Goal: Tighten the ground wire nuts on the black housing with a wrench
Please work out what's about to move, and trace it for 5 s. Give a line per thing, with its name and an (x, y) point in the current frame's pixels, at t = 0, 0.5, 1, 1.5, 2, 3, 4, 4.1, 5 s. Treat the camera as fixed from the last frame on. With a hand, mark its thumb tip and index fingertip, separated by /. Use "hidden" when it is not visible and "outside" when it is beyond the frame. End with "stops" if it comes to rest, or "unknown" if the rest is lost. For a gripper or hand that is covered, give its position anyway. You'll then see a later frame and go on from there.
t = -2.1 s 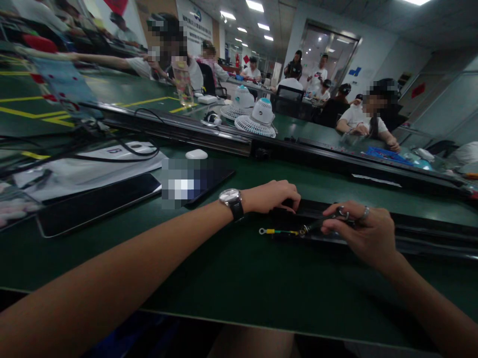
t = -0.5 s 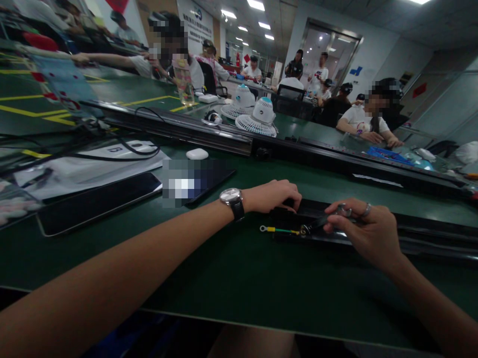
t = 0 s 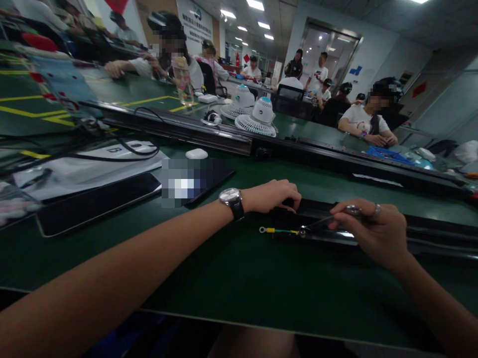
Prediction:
small metal wrench: (329, 220) (333, 216) (326, 222) (327, 231) (338, 213) (334, 214) (325, 225) stops
right hand: (333, 216)/(333, 215) (333, 213)/(337, 213) (323, 220)/(329, 220) (319, 235)/(322, 232) (341, 204)/(340, 208) (324, 216)/(323, 220) (318, 228)/(314, 229) (322, 228)/(318, 229) (316, 227)/(314, 229)

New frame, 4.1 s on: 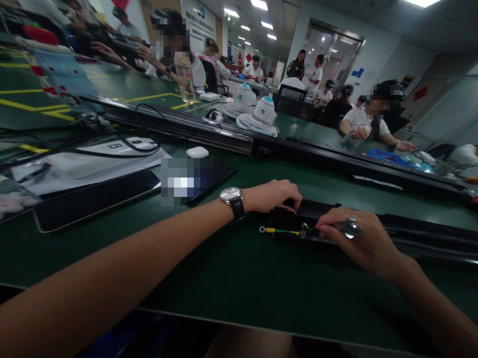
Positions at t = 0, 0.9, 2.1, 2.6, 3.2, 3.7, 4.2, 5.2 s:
small metal wrench: (329, 228) (326, 225) (328, 225) (336, 221) (327, 226) (332, 223) (331, 229) (330, 222)
right hand: (322, 229)/(318, 230) (317, 229)/(315, 230) (322, 230)/(317, 229) (328, 223)/(325, 226) (323, 231)/(318, 231) (326, 226)/(323, 228) (331, 235)/(321, 233) (326, 226)/(321, 226)

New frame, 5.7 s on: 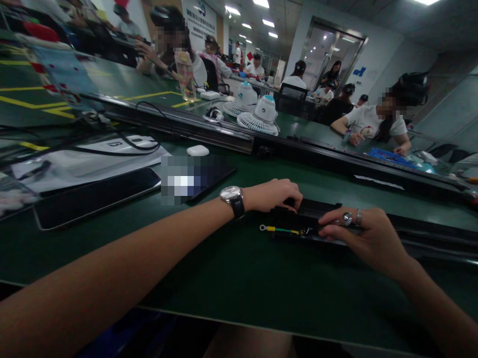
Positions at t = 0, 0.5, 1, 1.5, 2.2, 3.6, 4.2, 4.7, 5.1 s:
small metal wrench: (329, 224) (325, 223) (327, 223) (329, 221) (330, 221) (335, 214) (324, 220) (339, 215) (330, 218)
right hand: (325, 228)/(321, 228) (326, 225)/(319, 226) (331, 222)/(320, 225) (334, 224)/(324, 227) (327, 227)/(326, 228) (325, 219)/(327, 219) (317, 226)/(316, 224) (330, 221)/(330, 217) (321, 226)/(323, 222)

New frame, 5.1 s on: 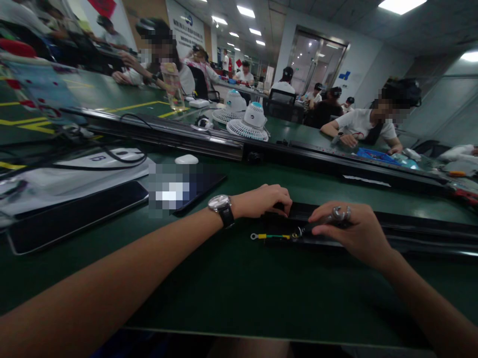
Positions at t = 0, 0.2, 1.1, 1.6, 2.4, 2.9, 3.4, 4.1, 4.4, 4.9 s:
right hand: (311, 230)/(312, 226) (309, 232)/(310, 227) (311, 225)/(314, 222) (309, 229)/(309, 226) (310, 228)/(314, 225) (311, 228)/(314, 225) (314, 235)/(310, 230) (314, 224)/(318, 221) (311, 230)/(314, 226) (325, 219)/(324, 218)

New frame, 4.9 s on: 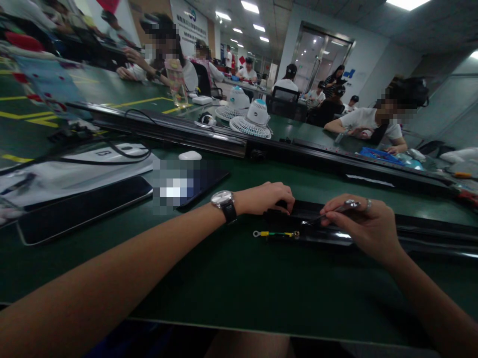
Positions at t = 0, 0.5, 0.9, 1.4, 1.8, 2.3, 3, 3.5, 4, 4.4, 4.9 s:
small metal wrench: (329, 213) (327, 215) (320, 218) (320, 221) (322, 219) (332, 211) (324, 215) stops
left hand: (291, 215)/(290, 216) (293, 209)/(297, 213) (295, 209)/(295, 214) (295, 209)/(294, 215) (296, 209)/(295, 215) (285, 220)/(299, 222) (288, 227)/(292, 230) (293, 235)/(298, 233) stops
right hand: (328, 217)/(327, 216) (324, 216)/(324, 215) (318, 219)/(317, 219) (321, 222)/(319, 224) (322, 219)/(322, 221) (330, 210)/(330, 213) (321, 213)/(322, 216) stops

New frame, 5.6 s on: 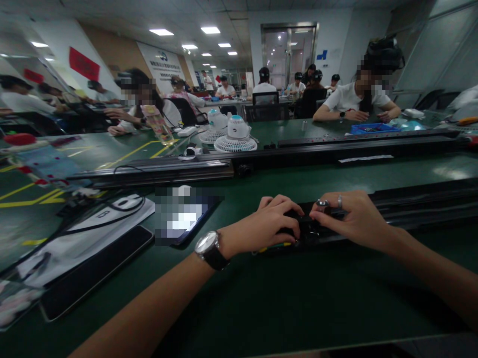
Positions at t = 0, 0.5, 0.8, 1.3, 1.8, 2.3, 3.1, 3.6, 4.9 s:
small metal wrench: (317, 216) (317, 217) (318, 217) (318, 217) (318, 217) (320, 222) (300, 209) (297, 207) (294, 197)
left hand: (294, 241)/(298, 241) (295, 242)/(300, 240) (296, 243)/(299, 240) (297, 242)/(299, 241) (290, 237)/(305, 234) (297, 244)/(302, 207) (296, 249)/(294, 200) (300, 246)/(289, 194) (301, 249)/(290, 186)
right hand: (313, 216)/(316, 219) (313, 217)/(316, 218) (313, 217)/(316, 219) (313, 218)/(315, 219) (313, 218)/(315, 219) (311, 224)/(311, 227) (286, 221)/(292, 216) (284, 219)/(294, 216) (285, 208)/(291, 211)

